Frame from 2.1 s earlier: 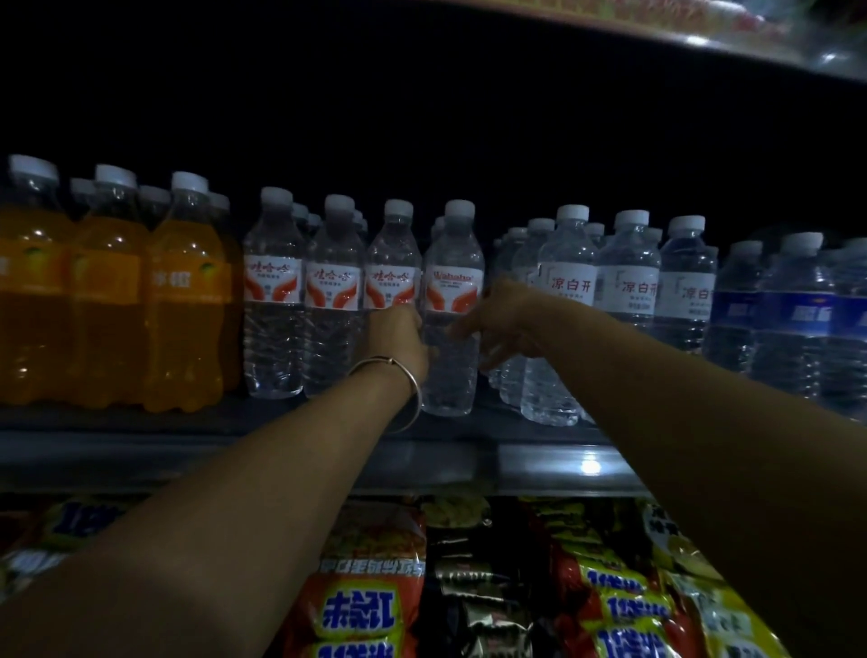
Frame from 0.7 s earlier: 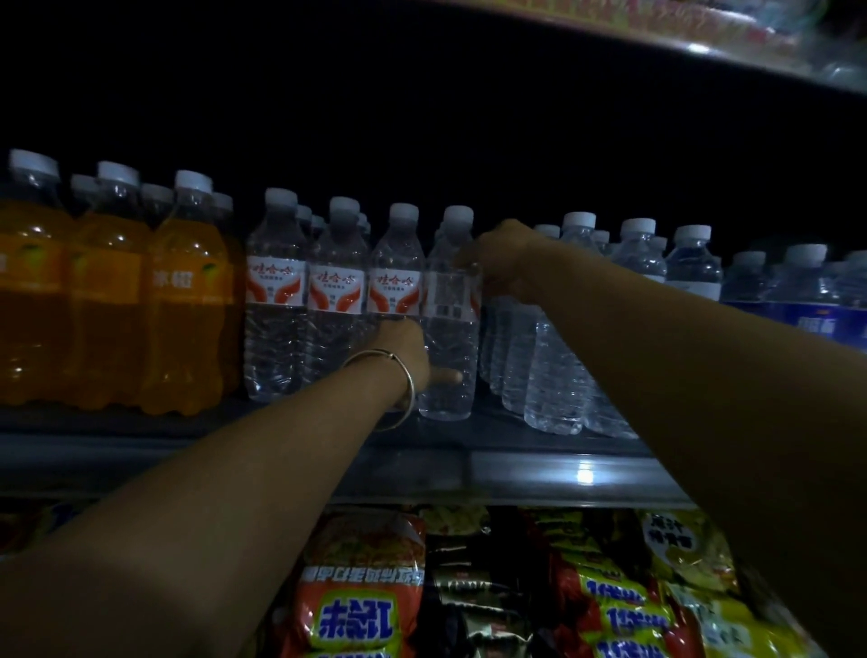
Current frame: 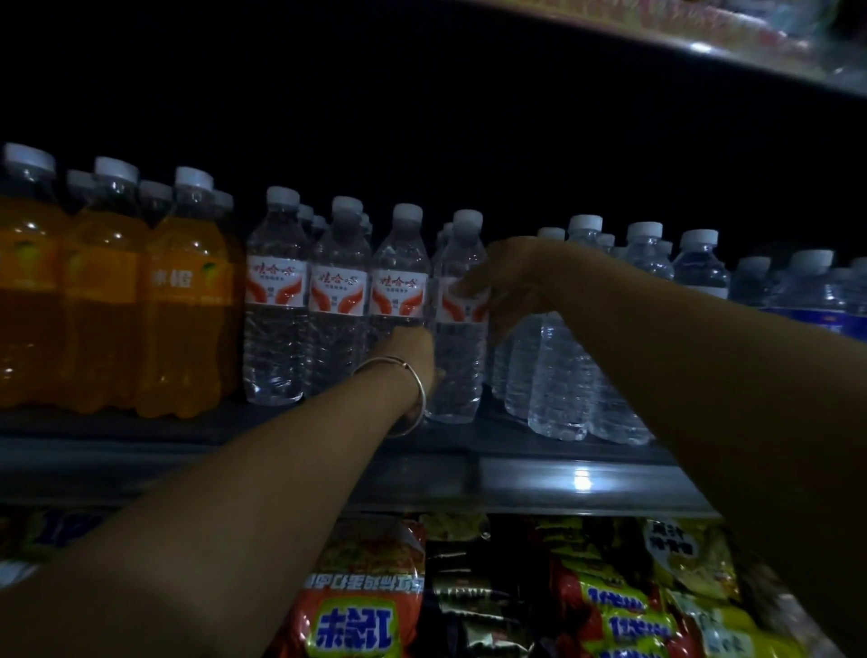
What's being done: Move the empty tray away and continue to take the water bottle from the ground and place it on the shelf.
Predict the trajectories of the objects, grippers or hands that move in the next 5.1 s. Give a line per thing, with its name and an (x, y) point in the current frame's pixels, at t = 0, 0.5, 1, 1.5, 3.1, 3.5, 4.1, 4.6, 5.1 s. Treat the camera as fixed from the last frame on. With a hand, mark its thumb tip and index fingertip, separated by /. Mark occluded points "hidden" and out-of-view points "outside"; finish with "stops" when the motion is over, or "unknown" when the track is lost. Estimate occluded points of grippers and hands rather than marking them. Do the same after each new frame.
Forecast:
left hand: (440, 371)/(423, 377) (426, 363)/(417, 375) (421, 364)/(416, 369) (463, 410)/(447, 365) unknown
right hand: (451, 293)/(464, 297) (452, 303)/(458, 295) (442, 305)/(462, 301) (495, 369)/(492, 321) unknown

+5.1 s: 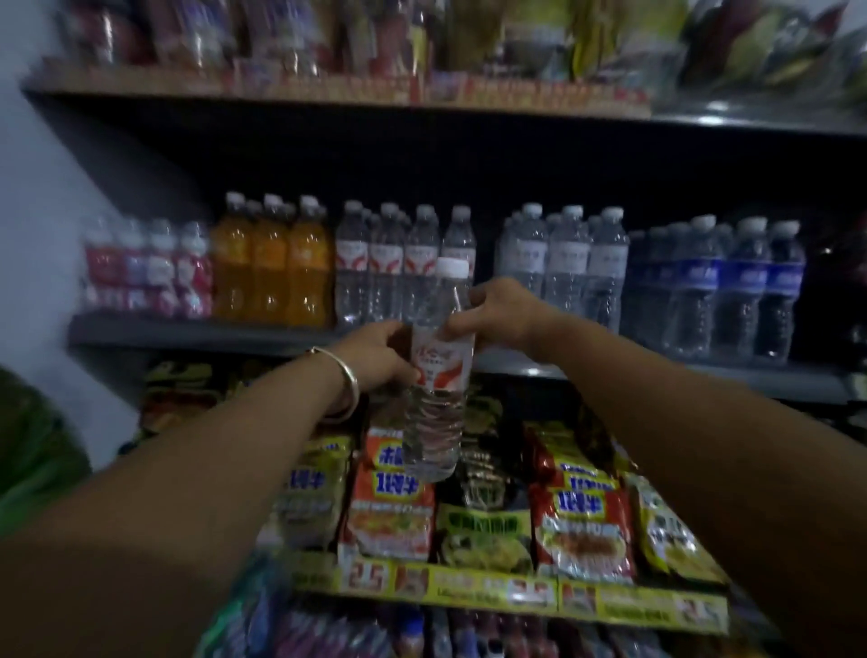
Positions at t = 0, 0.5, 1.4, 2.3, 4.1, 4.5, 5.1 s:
clear water bottle with red-white label: (440, 369) (386, 252) (346, 263) (346, 261) hidden hidden hidden
left hand: (420, 380)/(429, 347) (375, 255)/(379, 230) (342, 259)/(340, 252) (337, 271)/(331, 263) unknown
right hand: (440, 335)/(454, 334) (382, 216)/(404, 222) (344, 234)/(359, 234) (356, 238)/(365, 238) outside outside outside

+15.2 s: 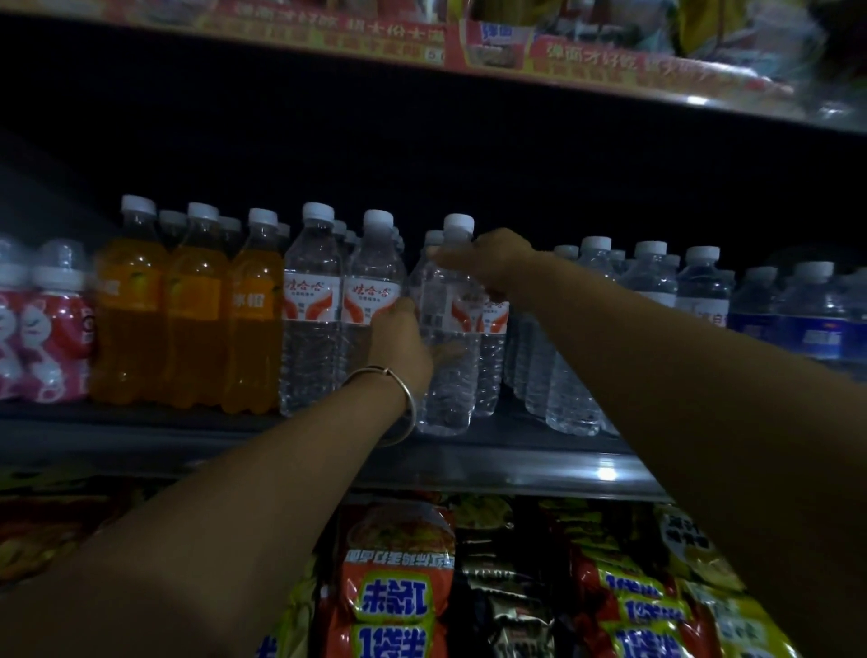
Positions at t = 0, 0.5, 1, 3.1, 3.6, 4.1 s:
left hand: (442, 344)/(425, 324) (451, 361)/(427, 333) (431, 364)/(413, 339) unknown
right hand: (437, 247)/(459, 253) (456, 275)/(458, 276) (442, 322)/(446, 292) outside outside outside

